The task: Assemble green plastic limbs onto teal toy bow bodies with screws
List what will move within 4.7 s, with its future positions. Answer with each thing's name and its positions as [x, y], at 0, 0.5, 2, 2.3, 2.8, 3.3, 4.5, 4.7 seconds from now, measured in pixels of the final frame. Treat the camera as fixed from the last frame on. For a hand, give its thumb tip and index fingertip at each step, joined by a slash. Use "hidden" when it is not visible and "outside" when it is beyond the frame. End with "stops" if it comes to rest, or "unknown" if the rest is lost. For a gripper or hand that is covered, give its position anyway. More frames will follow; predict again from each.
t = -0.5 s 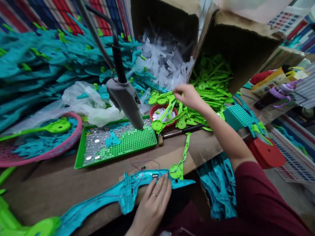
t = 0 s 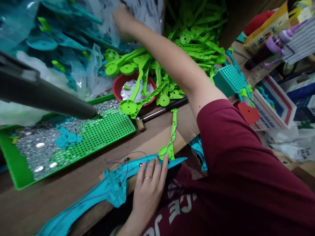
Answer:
green limb half, hollow side up: [173, 134] [173, 132] [170, 128] [169, 130] [169, 127] [168, 122] [172, 132] [172, 132]
translucent plastic blade: hidden hidden [165, 134] [178, 125] [167, 134] [170, 124] [173, 134] [172, 123]
left hand: [157, 173]/[168, 155] [175, 166]/[170, 153] [174, 146]/[173, 136] [174, 146]/[172, 136] [174, 146]/[174, 137] [175, 147]/[176, 137] [171, 166]/[173, 152] [171, 166]/[174, 152]

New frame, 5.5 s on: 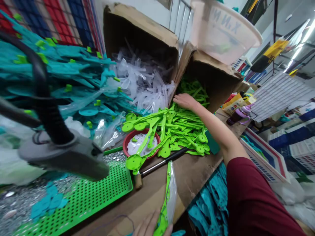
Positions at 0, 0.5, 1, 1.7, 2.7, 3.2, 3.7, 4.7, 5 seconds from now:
green limb half, hollow side up: [168, 196] [167, 202] [167, 202] hidden hidden hidden hidden hidden hidden
translucent plastic blade: [172, 193] [172, 193] [172, 193] [172, 193] [172, 193] [172, 193] [172, 193] [187, 215] [188, 226]
green limb cover with round hub: hidden [195, 133] [176, 175] [170, 189] hidden hidden [173, 215] [176, 213] [178, 213]
right hand: [178, 101]/[176, 101] [187, 135]/[185, 136] [171, 228]/[162, 210] [163, 234]/[162, 211] unknown

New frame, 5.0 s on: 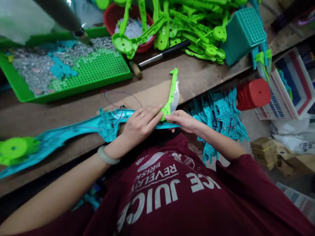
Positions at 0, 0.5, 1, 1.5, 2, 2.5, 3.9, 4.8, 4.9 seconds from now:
translucent plastic blade: [176, 98] [168, 103] [163, 94] [164, 87] [149, 87] stops
green limb cover with round hub: [171, 97] [167, 100] [168, 99] [169, 92] [149, 89] stops
gray electric screwdriver: [59, 13] [59, 13] [59, 13] [59, 13] outside outside outside outside outside
left hand: [156, 121]/[164, 113] [151, 126]/[161, 117] [149, 127]/[160, 119] [160, 124]/[161, 111] [113, 91]/[119, 94] unknown
right hand: [163, 118]/[168, 123] [171, 98]/[174, 107] [169, 73]/[173, 81] [170, 58]/[173, 73] outside outside outside outside outside

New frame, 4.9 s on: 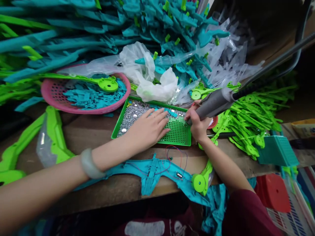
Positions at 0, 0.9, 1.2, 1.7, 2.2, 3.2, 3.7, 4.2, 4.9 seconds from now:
gray electric screwdriver: [212, 106] [211, 102] [211, 102] [210, 102] [209, 101] [254, 142] [216, 100] [231, 101] [267, 175]
left hand: [168, 128]/[166, 120] [139, 118]/[154, 114] [138, 119]/[152, 115] [177, 178]/[186, 168] [197, 197]/[204, 185] [183, 211]/[195, 196] [194, 197]/[200, 186] [190, 193]/[200, 182] [190, 193]/[200, 182]
right hand: [190, 109]/[195, 103] [190, 109]/[194, 103] [190, 109]/[194, 103] [191, 108]/[191, 107] [193, 107]/[192, 105] [227, 144]/[230, 136] [192, 108]/[193, 103] [203, 110]/[202, 106] [229, 164]/[234, 154]

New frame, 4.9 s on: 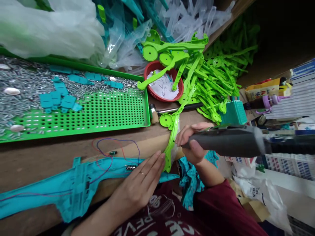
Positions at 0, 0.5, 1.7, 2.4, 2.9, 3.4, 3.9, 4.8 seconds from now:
gray electric screwdriver: [226, 142] hidden hidden [239, 232] [225, 140] hidden hidden hidden
left hand: [154, 179]/[166, 163] [159, 176]/[168, 160] [158, 174]/[167, 160] [161, 172]/[168, 160] [137, 224]/[146, 210] unknown
right hand: [191, 141]/[197, 128] [172, 130]/[170, 107] [209, 165]/[204, 131] [186, 203]/[185, 189] [186, 137]/[200, 120] unknown

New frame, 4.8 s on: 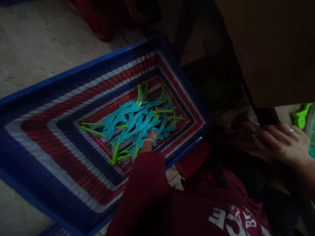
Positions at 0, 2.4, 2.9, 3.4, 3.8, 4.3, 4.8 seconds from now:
left hand: [160, 132]/[158, 129] [154, 126]/[152, 125] [151, 122]/[147, 119] [250, 184]/[293, 192] outside outside outside

